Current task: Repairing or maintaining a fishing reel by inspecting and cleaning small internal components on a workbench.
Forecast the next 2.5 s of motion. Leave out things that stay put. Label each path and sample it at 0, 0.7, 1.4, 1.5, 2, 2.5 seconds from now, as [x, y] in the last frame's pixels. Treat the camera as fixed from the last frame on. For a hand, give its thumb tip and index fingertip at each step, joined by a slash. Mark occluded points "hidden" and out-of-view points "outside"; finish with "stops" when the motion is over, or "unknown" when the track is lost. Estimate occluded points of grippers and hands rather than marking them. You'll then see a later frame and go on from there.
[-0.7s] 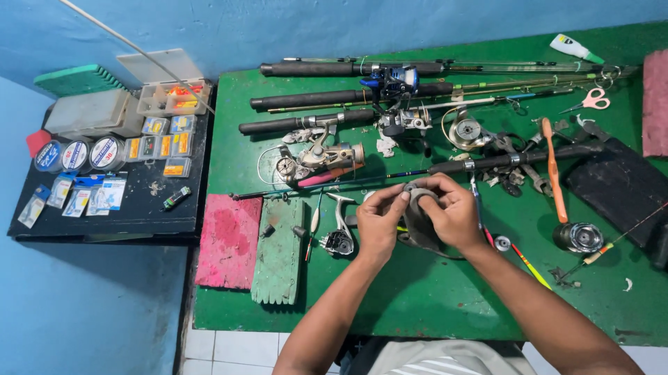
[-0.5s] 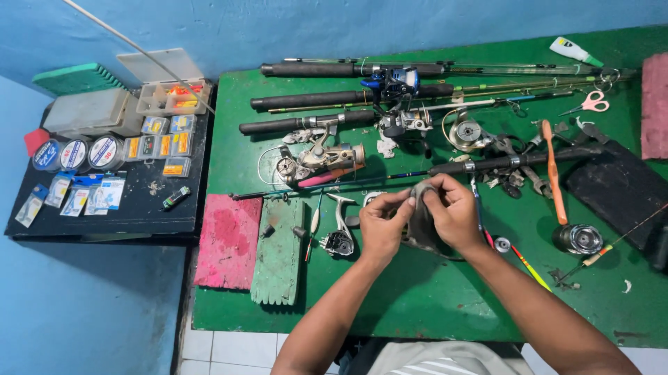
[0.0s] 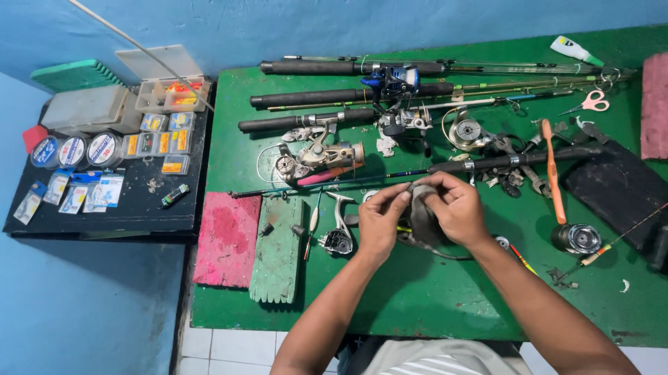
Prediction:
grey cleaning cloth: [422, 214] [419, 214] [419, 215] [420, 211] [435, 207] [429, 207]
right hand: [418, 193]/[414, 184] [414, 195]/[415, 188] [413, 195]/[417, 192] [423, 187]/[428, 195] [438, 181]/[428, 173] [422, 194]/[416, 181]

